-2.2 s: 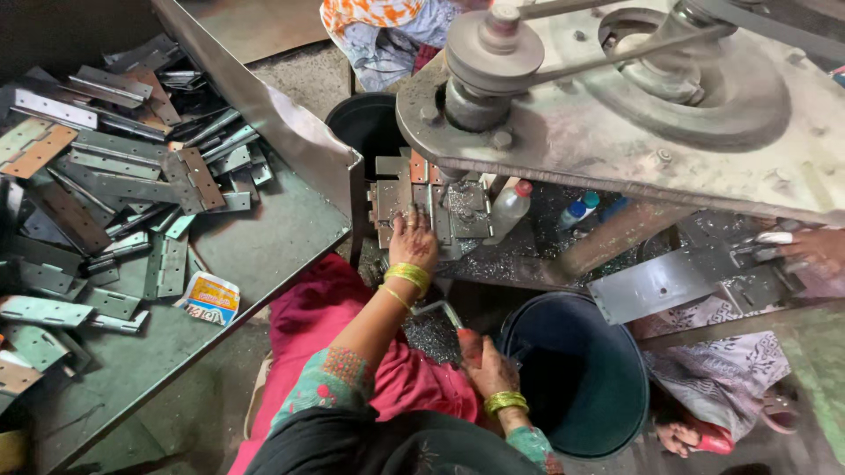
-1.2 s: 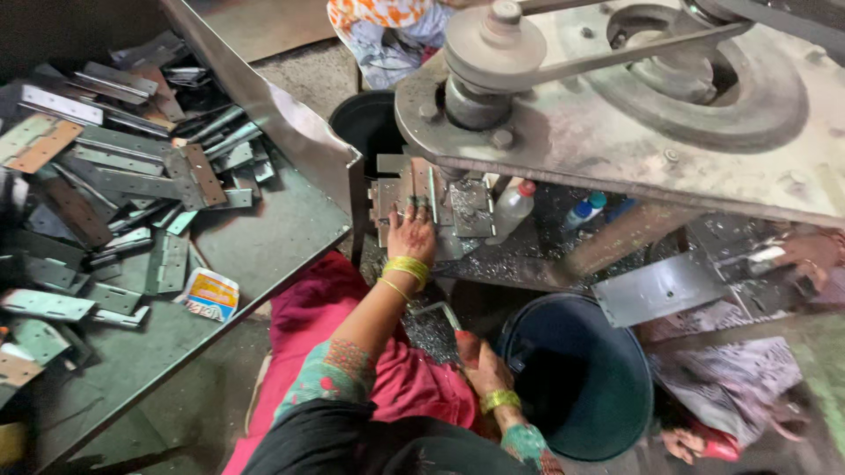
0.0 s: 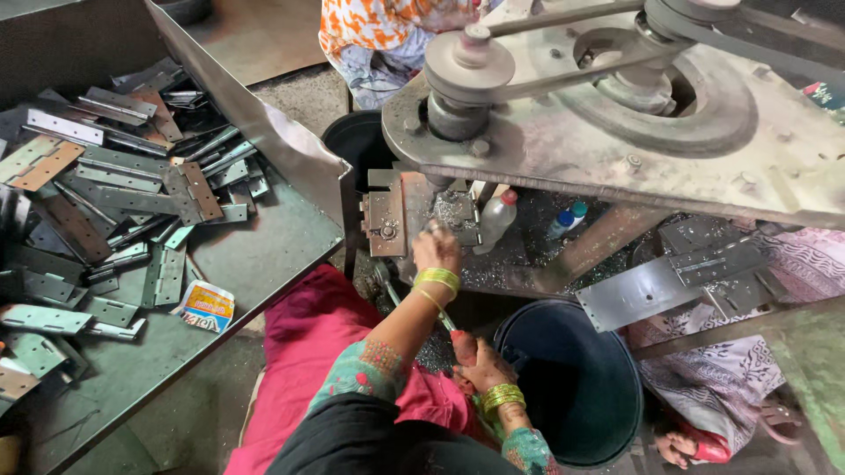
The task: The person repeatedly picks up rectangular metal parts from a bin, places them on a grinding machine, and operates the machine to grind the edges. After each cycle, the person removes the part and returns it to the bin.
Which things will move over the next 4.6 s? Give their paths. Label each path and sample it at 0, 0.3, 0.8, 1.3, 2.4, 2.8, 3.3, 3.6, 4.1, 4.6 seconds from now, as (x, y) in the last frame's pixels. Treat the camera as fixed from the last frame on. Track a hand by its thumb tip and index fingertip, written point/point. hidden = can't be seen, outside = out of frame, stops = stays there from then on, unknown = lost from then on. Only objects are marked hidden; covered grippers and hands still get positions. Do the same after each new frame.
steel hinge: (436, 227) (438, 251) (425, 236) (425, 234) (421, 207) (419, 199) (414, 189) stops
steel hinge: (164, 276) (164, 276) (164, 276) (164, 276) (164, 276) (164, 276) (164, 276) (169, 269) (199, 273) (231, 232)
left hand: (450, 242)/(450, 235) (429, 283)/(423, 267) (420, 256)/(419, 243) (422, 262)/(422, 247) (420, 245)/(420, 239) (418, 230)/(414, 226) (378, 249)/(379, 232) (184, 270)/(171, 266) (215, 292)/(202, 286) (224, 246)/(223, 242)

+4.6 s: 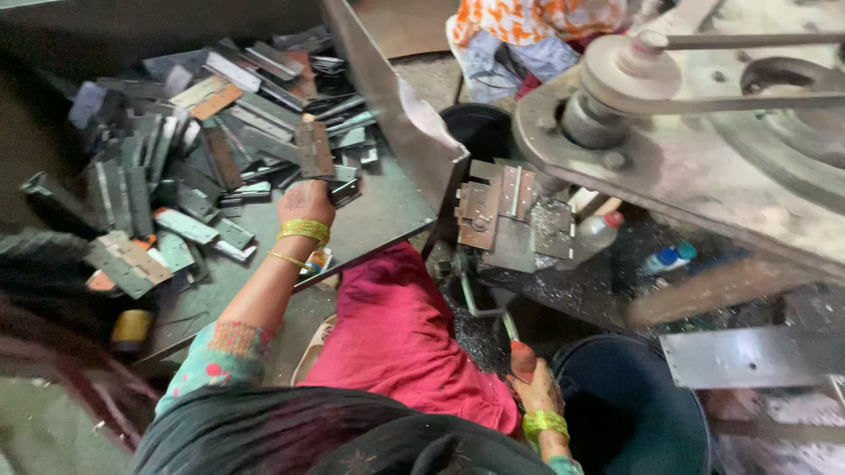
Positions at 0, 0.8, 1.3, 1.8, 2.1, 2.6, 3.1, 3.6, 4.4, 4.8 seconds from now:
steel hinge: (341, 193) (515, 236) (515, 220) (519, 206) (515, 201) (515, 216) (528, 229) (517, 242) (514, 218) (513, 220)
left hand: (330, 204)/(330, 200) (509, 264)/(508, 246) (511, 252)/(506, 236) (510, 236)/(508, 223) (504, 227)/(499, 222) (503, 258)/(503, 242) (536, 252)/(536, 238) (513, 267)/(505, 255) (512, 254)/(501, 248) (502, 247)/(493, 252)
right hand: (507, 376)/(532, 361) (510, 382)/(535, 368) (511, 378)/(536, 368) (512, 378)/(539, 364) (510, 384)/(535, 371) (511, 381)/(538, 364) (510, 376)/(539, 358) (516, 378)/(550, 354) (515, 379)/(538, 369) (505, 384)/(530, 370)

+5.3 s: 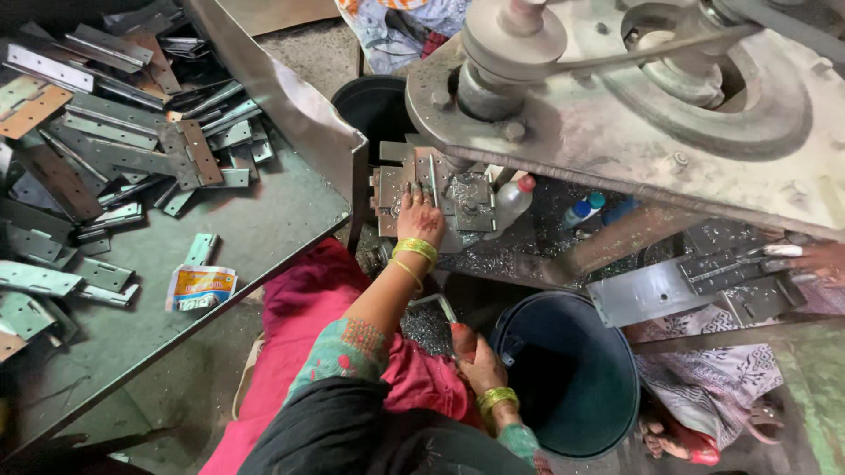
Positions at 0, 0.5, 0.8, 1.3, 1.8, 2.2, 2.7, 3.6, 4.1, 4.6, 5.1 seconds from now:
metal lever with red grip: (453, 321) (454, 322) (458, 311) (457, 317) (457, 313) (458, 310) (456, 308) (453, 315) (459, 304) (459, 307) (455, 318)
steel hinge: (201, 249) (201, 249) (201, 249) (201, 249) (201, 249) (197, 236) (186, 204) (440, 230) (438, 220) (433, 199) (433, 184)
left hand: (433, 208)/(428, 198) (432, 232)/(427, 226) (427, 220)/(426, 205) (426, 219)/(424, 209) (413, 216)/(412, 196) (205, 243)/(192, 234) (204, 215)/(193, 195) (418, 224)/(416, 205) (434, 241)/(429, 217) (436, 220)/(426, 204) (434, 216)/(427, 206)
right hand: (455, 355)/(481, 332) (451, 358)/(466, 337) (462, 354)/(482, 333) (455, 359)/(478, 337) (454, 357)/(474, 337) (456, 354)/(475, 337) (460, 335)/(481, 305) (454, 307)/(469, 282) (456, 347)/(478, 314) (453, 345)/(475, 329) (452, 345)/(475, 329)

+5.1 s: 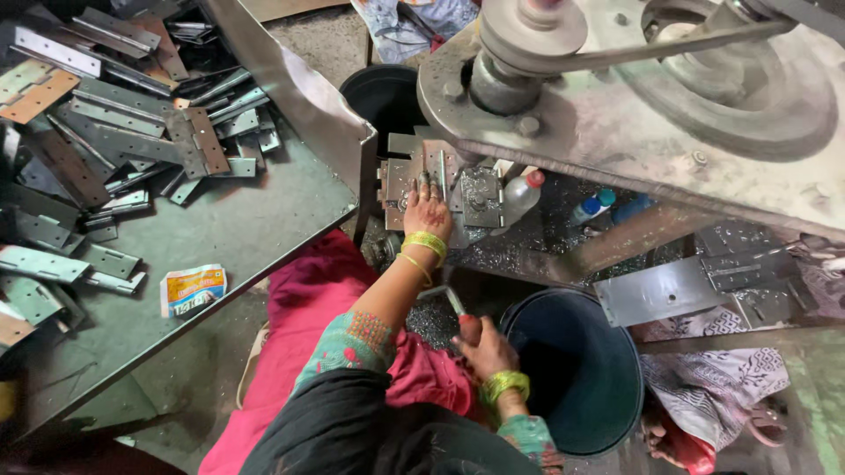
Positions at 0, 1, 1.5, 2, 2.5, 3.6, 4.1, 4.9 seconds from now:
steel hinge: (442, 177) (453, 237) (445, 220) (445, 211) (441, 193) (442, 164) (440, 164) (436, 156)
left hand: (441, 210)/(435, 199) (433, 261)/(439, 242) (440, 241)/(436, 221) (446, 238)/(439, 218) (434, 223)/(427, 214) (440, 192)/(433, 173) (434, 197)/(433, 182) (261, 170)/(257, 162)
right hand: (456, 340)/(480, 323) (458, 337)/(482, 310) (459, 346)/(483, 306) (455, 339)/(484, 312) (451, 338)/(480, 314) (458, 341)/(486, 322) (459, 341)/(485, 322) (470, 352)/(497, 332)

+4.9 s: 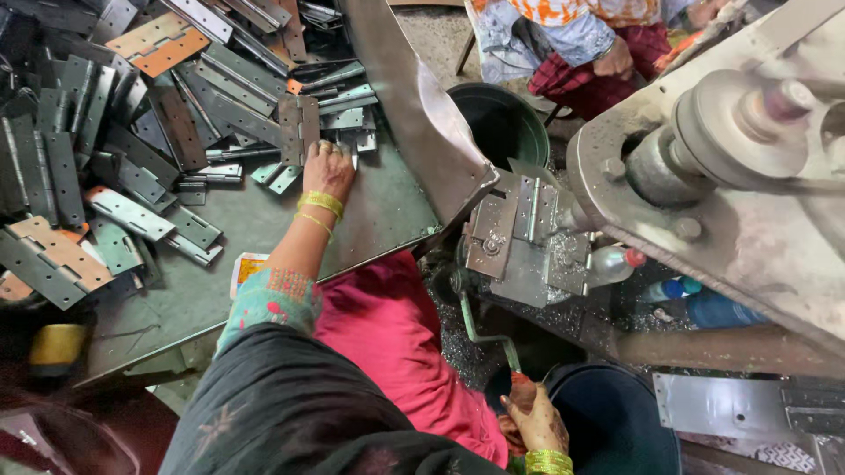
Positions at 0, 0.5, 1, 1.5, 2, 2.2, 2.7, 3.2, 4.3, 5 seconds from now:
metal lever with red grip: (514, 365) (513, 363) (512, 356) (511, 351) (510, 352) (504, 358) (498, 359) (497, 360) (515, 352) (511, 350)
steel hinge: (341, 153) (469, 275) (513, 314) (519, 265) (522, 249) (525, 232) (530, 215) (527, 201) (519, 261) (526, 252)
left hand: (344, 162)/(342, 152) (443, 262)/(452, 239) (499, 289)/(504, 275) (503, 293)/(507, 262) (506, 270)/(502, 256) (516, 257)/(511, 236) (515, 247)/(514, 231) (510, 226)/(504, 220) (499, 291)/(500, 262) (509, 278)/(508, 258)
right hand: (501, 399)/(532, 386) (462, 325)/(489, 294) (526, 331)/(525, 310) (500, 396)/(523, 381) (494, 381)/(522, 376) (496, 379)/(525, 369) (498, 376)/(528, 367) (487, 379)/(511, 373) (506, 371)/(529, 369) (497, 380)/(514, 377)

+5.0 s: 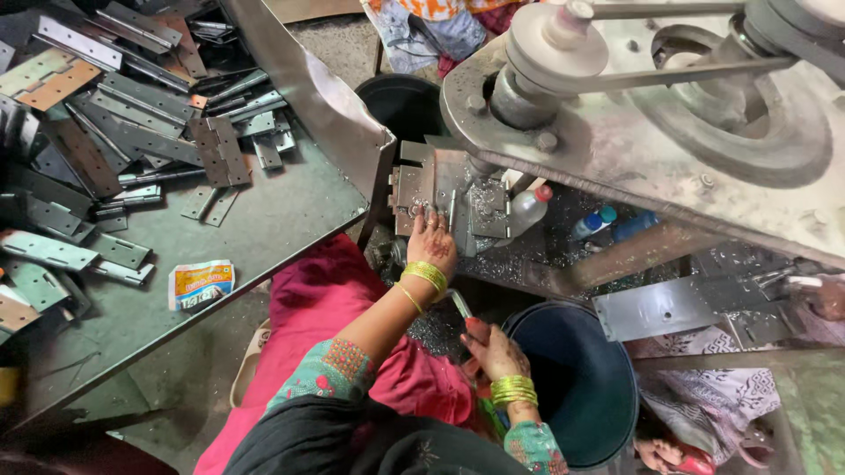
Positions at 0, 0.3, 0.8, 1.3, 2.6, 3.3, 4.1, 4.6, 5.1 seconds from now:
steel hinge: (453, 216) (452, 216) (451, 202) (450, 198) (448, 167) (448, 167) (448, 167) (448, 167) hidden
brownish steel hinge: (220, 150) (220, 150) (220, 150) (220, 150) (220, 150) (262, 197) (451, 221) (450, 204) (451, 186)
left hand: (446, 246)/(442, 229) (450, 243)/(444, 230) (450, 235)/(442, 237) (449, 231)/(439, 232) (383, 235)/(384, 217) (253, 218)/(237, 209) (447, 254)/(445, 234) (449, 235)/(441, 235) (449, 219)/(442, 224)

